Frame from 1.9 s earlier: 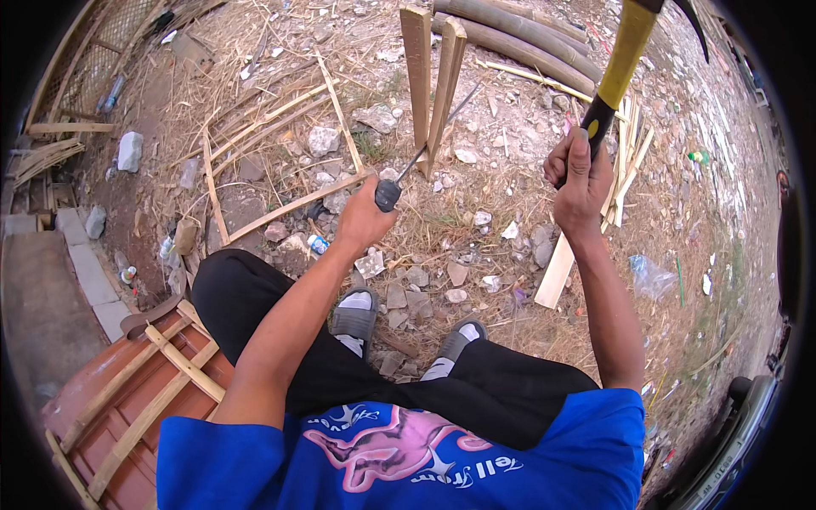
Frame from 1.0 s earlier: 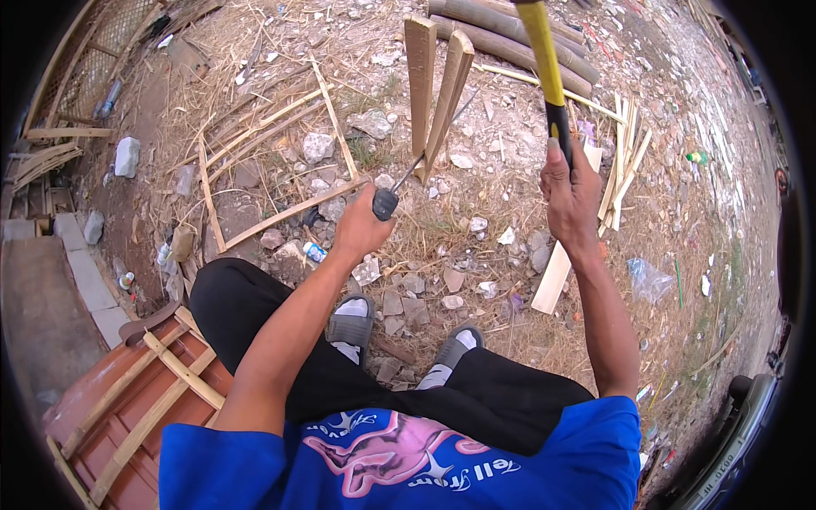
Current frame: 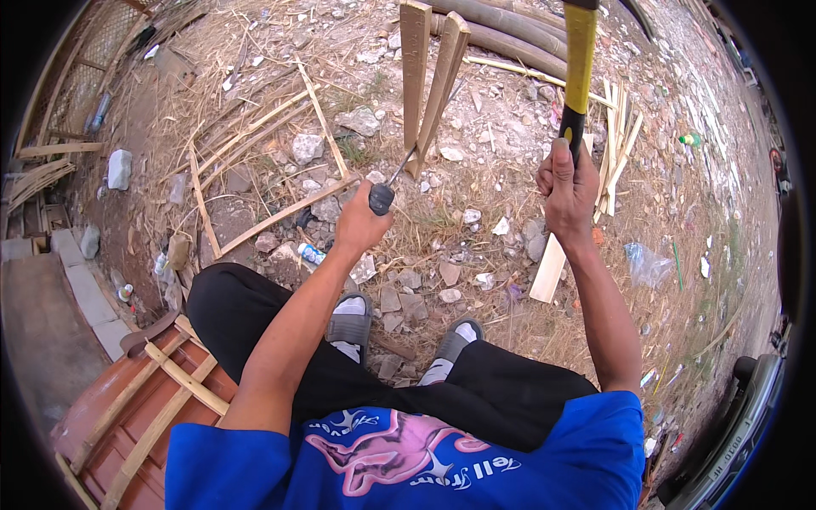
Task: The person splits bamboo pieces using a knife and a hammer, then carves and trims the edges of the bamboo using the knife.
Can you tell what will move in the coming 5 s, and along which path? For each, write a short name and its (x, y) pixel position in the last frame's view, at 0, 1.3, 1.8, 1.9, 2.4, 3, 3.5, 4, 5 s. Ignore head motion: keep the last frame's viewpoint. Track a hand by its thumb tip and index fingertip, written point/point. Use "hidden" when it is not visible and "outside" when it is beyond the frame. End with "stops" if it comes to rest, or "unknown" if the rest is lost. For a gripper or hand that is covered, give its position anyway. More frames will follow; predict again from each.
claw hammer with yellow and black handle: (578, 79) (486, 155) (483, 102) (541, 91) (499, 132) (482, 150) (465, 160) (487, 158) (509, 217)
machete with black wrapped handle: (407, 159) (402, 167) (398, 164) (397, 165) (400, 165) (401, 168) (400, 170) (400, 164) (426, 170)
narrow split bamboo piece: (426, 96) (405, 116) (395, 106) (397, 106) (408, 99) (406, 102) (403, 104) (394, 108) (455, 103)
left hand: (386, 215)/(371, 199) (380, 219)/(368, 200) (380, 218)/(366, 201) (379, 219)/(366, 202) (383, 218)/(371, 200) (386, 218)/(374, 201) (386, 221)/(372, 204) (383, 218)/(370, 201) (404, 197)/(385, 169)
right hand: (550, 150)/(534, 168) (500, 197)/(509, 205) (500, 157)/(505, 173) (524, 150)/(516, 164) (505, 180)/(510, 185) (495, 188)/(505, 191) (482, 196)/(494, 201) (504, 190)/(514, 198) (416, 213)/(423, 205)

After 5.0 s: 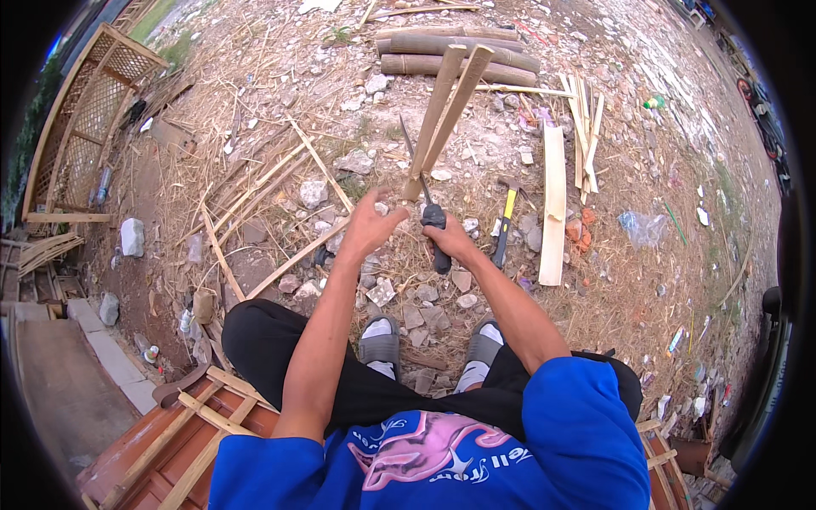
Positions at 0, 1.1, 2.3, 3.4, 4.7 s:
machete with black wrapped handle: (423, 189) (413, 198) (415, 213) (419, 184) (453, 201)
narrow split bamboo piece: (437, 125) (392, 131) (395, 140) (357, 133) (244, 157)
left hand: (409, 211)/(388, 191) (378, 91)/(397, 69) (370, 113)/(391, 80) (297, 115)/(308, 76) (61, 255)/(54, 197)
right hand: (422, 228)/(427, 221) (427, 232)/(430, 218) (420, 240)/(427, 234) (437, 221)/(439, 214) (468, 236)/(474, 227)

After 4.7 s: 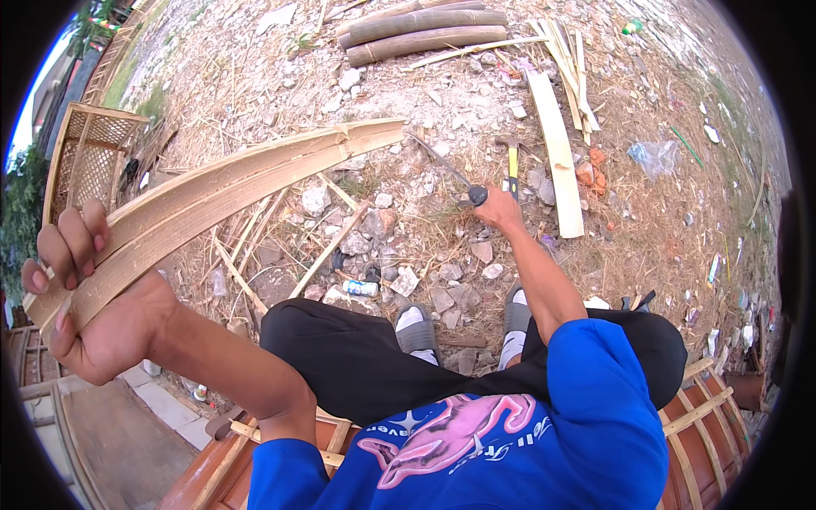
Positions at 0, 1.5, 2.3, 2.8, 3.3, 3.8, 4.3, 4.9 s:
machete with black wrapped handle: (455, 173) (447, 179) (447, 179) (447, 179) (447, 179) (447, 179) (447, 179) (454, 152)
narrow split bamboo piece: (223, 189) (450, 103) (590, 82) stops
wide half-round bamboo piece: (558, 150) (558, 150) (558, 150) (562, 142) (511, 67) (314, 106) (308, 71) (341, 95)
left hand: (73, 323)/(56, 278) (175, 118)/(193, 101) (272, 305)/(265, 293) (280, 287)/(273, 277) (363, 51)/(352, 61) (266, 61)/(281, 56) (289, 72)/(290, 72) (333, 82)/(323, 82)
right hand: (479, 205)/(484, 195) (543, 184)/(545, 174) (601, 111)/(616, 98) (553, 189)/(580, 166) (531, 160)/(561, 103) (404, 197)/(416, 119) (477, 215)/(493, 196) (452, 189)/(462, 193)

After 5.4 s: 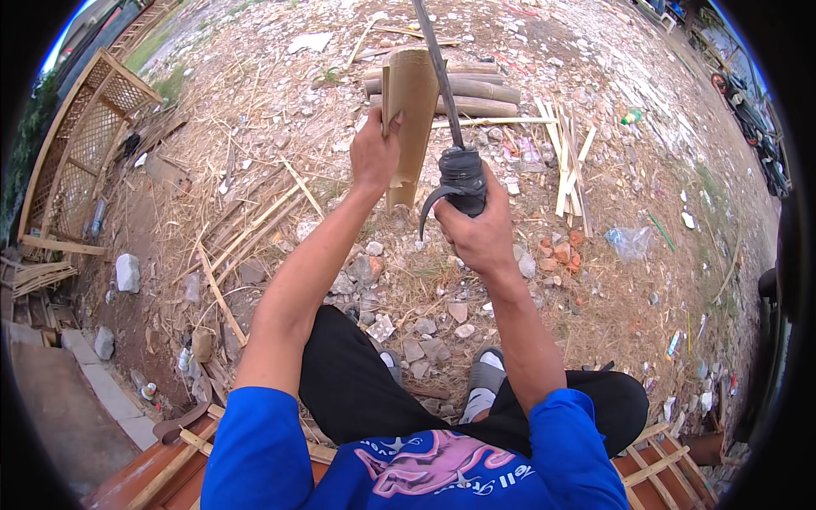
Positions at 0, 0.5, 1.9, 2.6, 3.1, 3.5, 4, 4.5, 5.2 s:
machete with black wrapped handle: (451, 115) (433, 130) (478, 98) (423, 124) (417, 133) (391, 141) (342, 139) (410, 159) (413, 152)
wide half-round bamboo piece: (411, 121) (415, 127) (412, 134) (410, 135) (407, 142) (416, 149) (368, 148) (414, 149) (418, 141)
left hand: (401, 115)/(389, 114) (408, 129)/(392, 123) (408, 132)/(398, 125) (417, 150)/(403, 126) (414, 157)/(403, 129) (327, 174)/(345, 181) (368, 205)/(337, 181) (411, 227)/(381, 191) (413, 225)/(383, 190)
right hand: (434, 197)/(445, 175) (427, 210)/(433, 189) (436, 181)/(455, 151) (417, 197)/(427, 185) (395, 215)/(421, 189) (363, 220)/(412, 192) (389, 195)/(397, 173) (362, 69)/(407, 62) (347, 49)/(368, 47)

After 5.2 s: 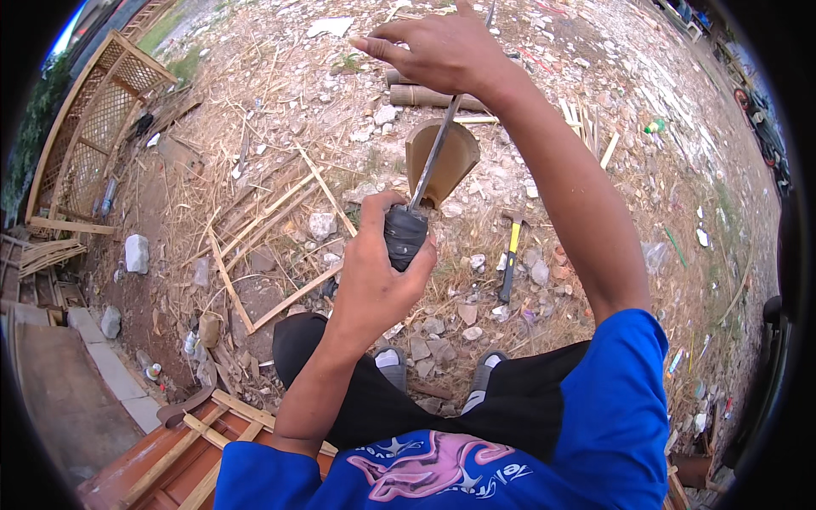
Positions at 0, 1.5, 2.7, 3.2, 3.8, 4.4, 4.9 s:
machete with black wrapped handle: (432, 159) (435, 150) (463, 120) (471, 120) (469, 108) (420, 112) (422, 56)
wide half-round bamboo piece: (440, 163) (444, 149) (443, 131) (438, 135) (419, 121) (389, 122) (368, 65)
left hand: (429, 242)/(399, 203) (431, 232)/(400, 197) (432, 159)/(392, 125) (442, 148)/(426, 128) (420, 158)/(402, 144) (387, 176)/(356, 158) (391, 106)/(363, 102)
right hand: (365, 48)/(388, 44) outside (483, 176)/(473, 167) (463, 205)/(481, 174) (458, 199)/(476, 162) (427, 191)/(436, 166) (407, 159)/(425, 102)

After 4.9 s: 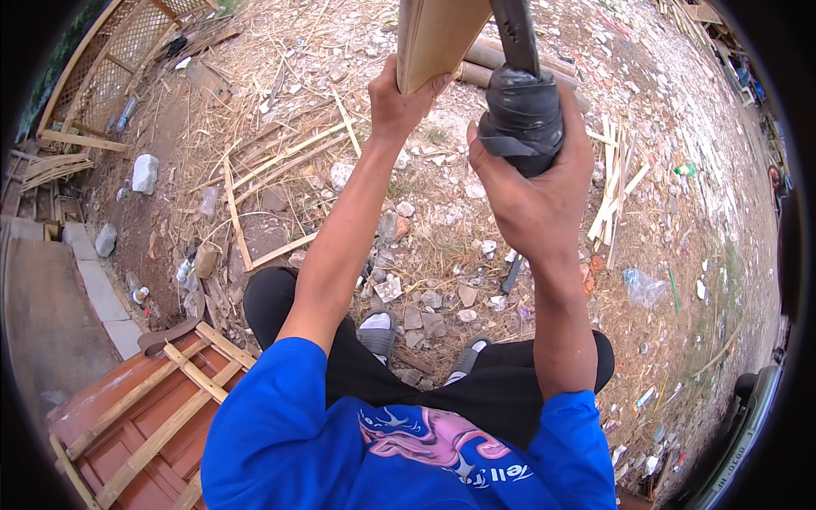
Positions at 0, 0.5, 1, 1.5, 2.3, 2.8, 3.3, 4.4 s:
machete with black wrapped handle: (516, 45) (484, 92) (574, 43) (444, 91) (463, 76) (496, 95) (503, 110) (425, 106)
wide half-round bamboo piece: (437, 32) (445, 91) (454, 30) (419, 85) (423, 86) (469, 100) (475, 115) (465, 125)
left hand: (450, 77)/(423, 66) (441, 139)/(409, 104) (467, 71)/(431, 44) (426, 127)/(410, 100) (408, 128)/(378, 82) (467, 121)/(457, 100) (458, 147)/(455, 111) (406, 116)/(395, 126)
right hand: (475, 138)/(505, 89) (470, 172)/(480, 157) (490, 137)/(516, 106) (440, 166)/(446, 143) (450, 152)/(459, 134) (483, 175)/(499, 152) (483, 188)/(497, 171) (510, 224)/(524, 228)

